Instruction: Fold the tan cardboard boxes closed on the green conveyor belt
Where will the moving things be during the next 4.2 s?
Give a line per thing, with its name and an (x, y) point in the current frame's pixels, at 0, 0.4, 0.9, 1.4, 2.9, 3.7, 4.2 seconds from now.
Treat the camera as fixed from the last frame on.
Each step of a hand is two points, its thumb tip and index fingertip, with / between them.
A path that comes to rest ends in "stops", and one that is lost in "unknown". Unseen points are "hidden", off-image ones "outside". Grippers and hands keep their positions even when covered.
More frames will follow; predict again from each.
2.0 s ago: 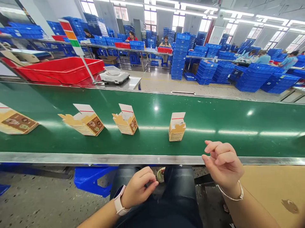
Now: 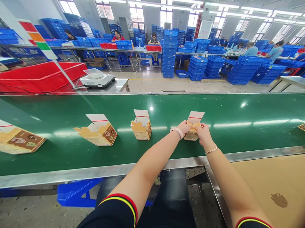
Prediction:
tan cardboard box: (142, 128) (142, 128) (155, 126) (162, 122) hidden (196, 123) (196, 123)
tan cardboard box: (99, 133) (99, 133) (99, 133) (99, 133) (99, 133) (99, 133) (176, 127)
left hand: (195, 128)/(192, 124) (181, 133)/(180, 130) (154, 126)/(155, 120) (168, 121)/(169, 124) (204, 162)/(206, 155) (158, 138)/(161, 128) (177, 123)/(174, 120)
right hand: (193, 126)/(198, 124) (208, 125)/(216, 122) (164, 133)/(164, 121) (170, 124)/(169, 126) unknown

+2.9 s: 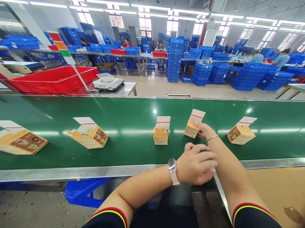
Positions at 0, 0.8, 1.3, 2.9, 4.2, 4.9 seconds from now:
tan cardboard box: (161, 133) (161, 133) (183, 132) (208, 129) hidden hidden
tan cardboard box: (90, 136) (90, 136) (90, 136) (143, 131) (149, 136) (149, 136)
tan cardboard box: (21, 141) (21, 141) (21, 141) (21, 141) (86, 134) (64, 137)
left hand: (211, 168)/(213, 162) (165, 141)/(167, 132) (182, 128)/(180, 124) (152, 127)/(143, 120) (113, 127)/(107, 123) (23, 134)/(22, 130)

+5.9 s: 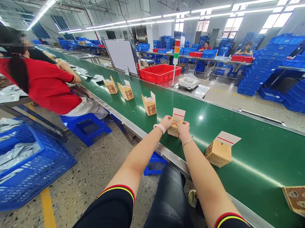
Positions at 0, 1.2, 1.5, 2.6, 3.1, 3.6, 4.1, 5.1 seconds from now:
tan cardboard box: (175, 125) (212, 148) stops
left hand: (177, 122)/(172, 118) (227, 219)/(216, 209) (223, 225)/(209, 214) (208, 218)/(196, 218) (204, 212)/(199, 216) (202, 208)/(196, 212) (204, 212)/(199, 217) (195, 180)/(188, 181)
right hand: (177, 122)/(181, 121) (239, 225)/(235, 213) (229, 224)/(227, 217) (219, 215)/(216, 214) (218, 214)/(215, 214) (218, 213)/(216, 214) (215, 212)/(215, 214) (226, 199)/(233, 200)

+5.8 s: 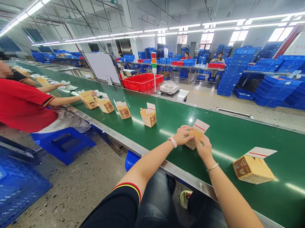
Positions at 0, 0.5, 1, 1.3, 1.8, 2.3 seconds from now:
tan cardboard box: (194, 136) (202, 139) (213, 143) stops
tan cardboard box: (149, 117) (149, 117) (149, 117) (149, 117) (164, 121) (173, 125)
left hand: (194, 136)/(192, 136) (198, 136)/(193, 133) (187, 128)/(183, 128) (154, 118)/(150, 116) (168, 122)/(168, 119) (175, 126)/(167, 119)
right hand: (194, 139)/(194, 139) (203, 137)/(209, 137) (204, 141)/(222, 137) (172, 134)/(183, 123) (170, 123)/(171, 127) (179, 126)/(183, 123)

